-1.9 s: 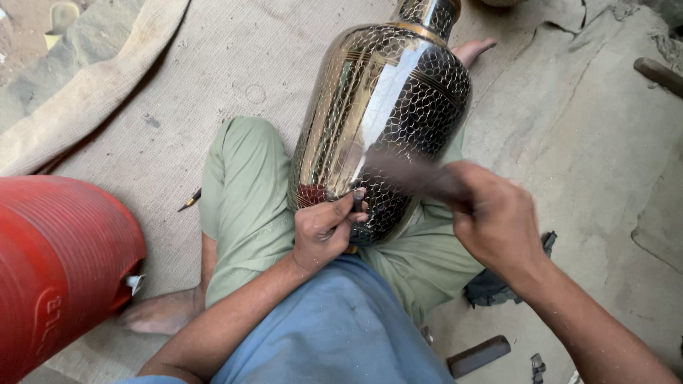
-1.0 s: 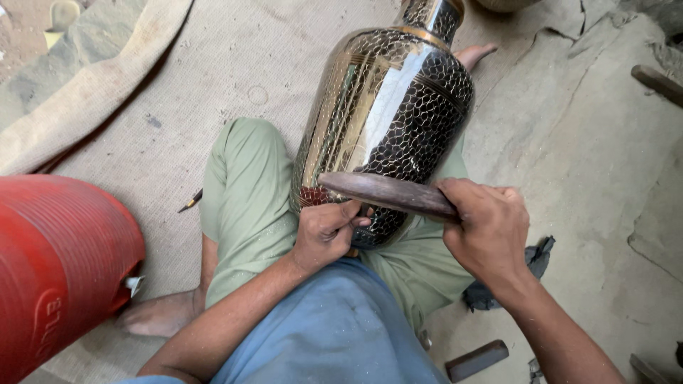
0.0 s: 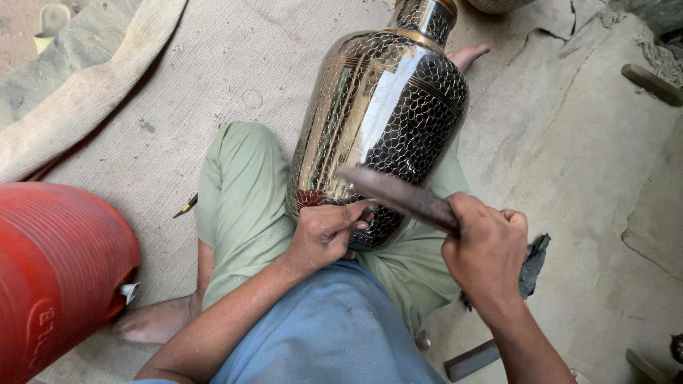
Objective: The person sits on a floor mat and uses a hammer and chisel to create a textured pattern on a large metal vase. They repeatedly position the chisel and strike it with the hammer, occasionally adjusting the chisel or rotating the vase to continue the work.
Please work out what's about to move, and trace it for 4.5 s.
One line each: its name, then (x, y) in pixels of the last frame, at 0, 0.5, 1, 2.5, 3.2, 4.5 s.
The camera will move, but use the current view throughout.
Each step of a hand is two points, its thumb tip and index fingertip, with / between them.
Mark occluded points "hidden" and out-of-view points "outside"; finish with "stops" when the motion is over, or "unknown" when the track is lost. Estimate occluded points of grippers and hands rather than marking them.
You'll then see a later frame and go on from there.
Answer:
wooden mallet stick: (406, 198) (448, 168) (441, 207) (460, 216) (461, 231) (439, 222)
small dark chisel: (369, 210) (361, 206) (386, 208) (395, 217) stops
left hand: (345, 221)/(371, 200) (349, 214)/(364, 193) (358, 217)/(393, 201) (366, 226)/(405, 214) (375, 233)/(398, 218) (379, 232)/(409, 215)
right hand: (462, 223)/(452, 209) (437, 209)/(449, 196) (417, 241)/(441, 225) (443, 247)/(453, 237) (445, 255)/(458, 238) (447, 238)/(452, 221)

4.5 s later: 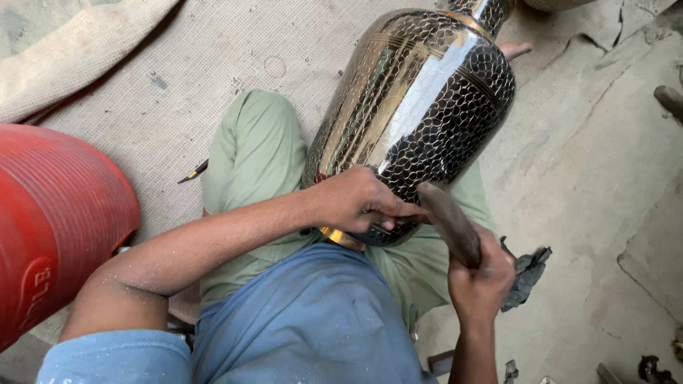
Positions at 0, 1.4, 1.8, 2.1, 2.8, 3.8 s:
wooden mallet stick: (450, 224) (460, 230) (460, 222) (506, 242) (462, 224) (473, 208)
small dark chisel: (412, 218) (421, 221) (417, 214) (420, 217) (420, 216) (395, 176)
left hand: (390, 226)/(424, 214) (384, 222)/(430, 218) (384, 215)/(428, 210) (386, 220)/(428, 214) (388, 221)/(428, 214) (383, 199)/(406, 173)
right hand: (455, 241)/(464, 225) (462, 257)/(471, 248) (474, 246)/(479, 225) (472, 259)/(492, 248) (467, 244)/(484, 225) (437, 246)/(456, 223)

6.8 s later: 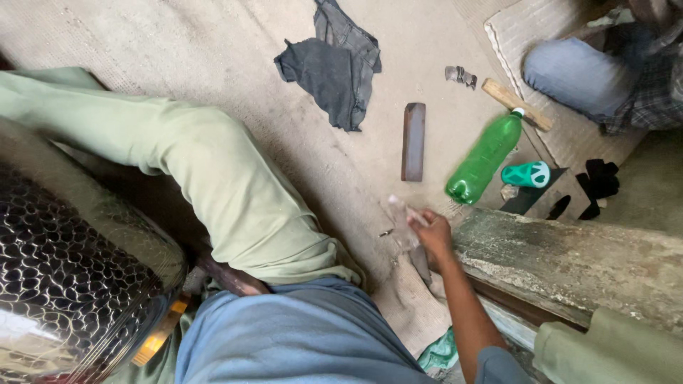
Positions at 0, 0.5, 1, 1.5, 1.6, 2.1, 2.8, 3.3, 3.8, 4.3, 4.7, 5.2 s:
wooden mallet stick: (233, 277) (233, 277) (233, 277) (233, 277) (233, 277) (236, 243) (253, 215) (236, 230) (155, 221) (23, 260) outside outside
dark-handled metal chisel: (386, 233) (394, 226) (342, 221) (298, 271) (237, 287) (87, 313) (90, 305) (85, 298) (72, 282) (86, 284) (89, 286) (98, 289)
small clear plastic bag: (403, 221) (362, 189) stops
right hand: (401, 210)/(406, 195) (387, 221)/(389, 209) (346, 217)/(329, 218) (300, 247)/(282, 200) (289, 231)/(275, 192) (251, 235)/(258, 210) (282, 205)/(269, 186) (286, 216)/(274, 192) (252, 198)/(248, 165) (208, 169)/(180, 144) (161, 154)/(115, 150) (180, 143)/(127, 109)

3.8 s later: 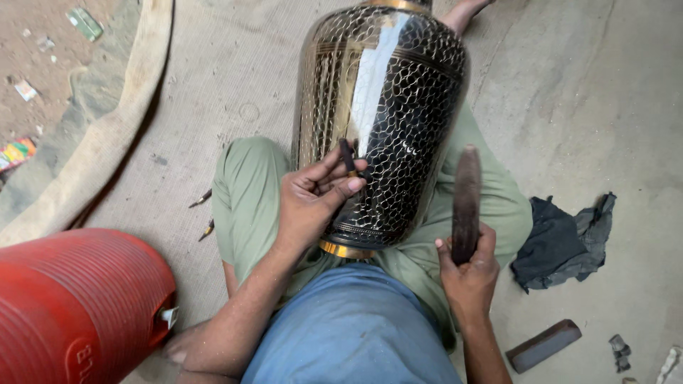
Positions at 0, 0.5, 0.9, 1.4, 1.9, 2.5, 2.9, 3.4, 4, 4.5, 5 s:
wooden mallet stick: (466, 208) (443, 160) (454, 114) (506, 106) (448, 246) (428, 256) (423, 255) (422, 260) (421, 259) (452, 301) (452, 301)
dark chisel with brass collar: (207, 229) (207, 229) (207, 229) (207, 229) (207, 229) (214, 217) (187, 223) (204, 215) (207, 218) (229, 225) (340, 251)
dark-handled metal chisel: (349, 162) (373, 179) (375, 182) (374, 188) (189, 216) (205, 215) (166, 228) (174, 222) (176, 224) (193, 232) (284, 246)
left hand: (358, 184)/(347, 142) (359, 195)/(378, 160) (360, 197)/(380, 162) (364, 199)/(375, 167) (201, 211)/(192, 200) (222, 208)/(206, 208) (188, 205)/(175, 216) (208, 207)/(190, 223) (205, 210)/(191, 228) (229, 222)/(211, 239) (320, 254)/(297, 260)
right hand: (436, 240)/(465, 225) (459, 203)/(473, 178) (492, 181)/(479, 153) (501, 187)/(512, 148) (446, 257)/(459, 228) (431, 261)/(441, 236) (434, 260)/(444, 236) (426, 265)/(436, 239) (425, 266)/(433, 242) (405, 268)/(409, 249) (358, 268)/(360, 261)

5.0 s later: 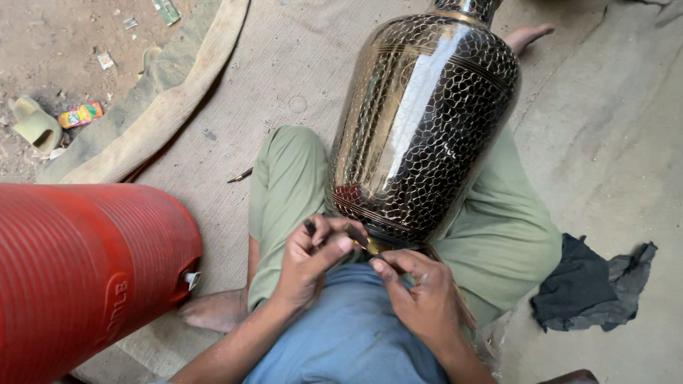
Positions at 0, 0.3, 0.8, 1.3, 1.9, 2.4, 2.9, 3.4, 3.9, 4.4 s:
dark chisel with brass collar: (363, 241) (374, 262) (382, 263) (388, 269) (389, 264) (391, 270) (392, 289) (385, 282) (392, 253) (413, 262)
dark-handled metal chisel: (311, 227) (331, 239) (360, 257) (365, 255) (370, 254) hidden hidden hidden (387, 265) (393, 274)
left hand: (343, 242)/(319, 244) (351, 270)/(349, 264) (364, 270)/(363, 268) (366, 279)/(371, 278) (386, 267)/(372, 267) (391, 277)/(396, 271) (397, 296)/(396, 285) (391, 281)/(381, 292) (371, 232)/(381, 255) (382, 233)/(393, 251)
right hand: (375, 264)/(378, 259) (388, 275)/(389, 260) (390, 263)/(384, 254) (394, 266)/(397, 259) (396, 264)/(395, 256) (398, 264)/(386, 256) (405, 276)/(401, 271) (480, 263)/(470, 258) (464, 287)/(485, 278) (391, 287)/(401, 279)

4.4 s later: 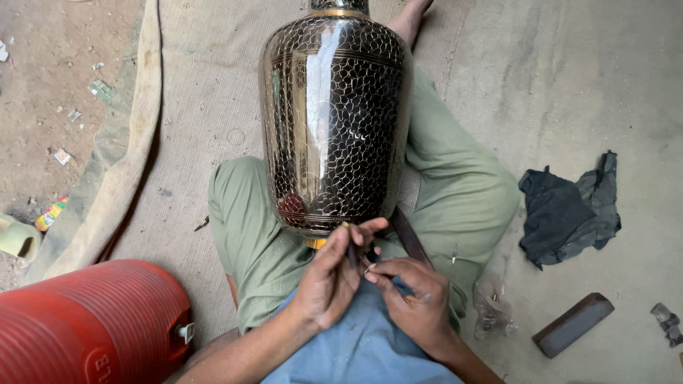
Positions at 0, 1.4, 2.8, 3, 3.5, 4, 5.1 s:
dark chisel with brass collar: (351, 247) (372, 261) (384, 267) (389, 268) (378, 242) (387, 223) hidden
dark-handled metal chisel: (365, 263) (380, 267) hidden hidden (368, 241) (315, 238) (298, 251)
left hand: (337, 229)/(354, 242) (378, 269)/(390, 272) (383, 277)/(384, 281) (383, 277)/(385, 280) (372, 247)/(381, 251) (302, 233)/(322, 226) (288, 240)/(306, 243)
right hand: (372, 276)/(377, 265) (391, 260)/(383, 253) (401, 262)/(404, 258) (403, 260)/(403, 255) (377, 262)/(376, 242) (405, 245)/(404, 232) (390, 251)/(403, 251)

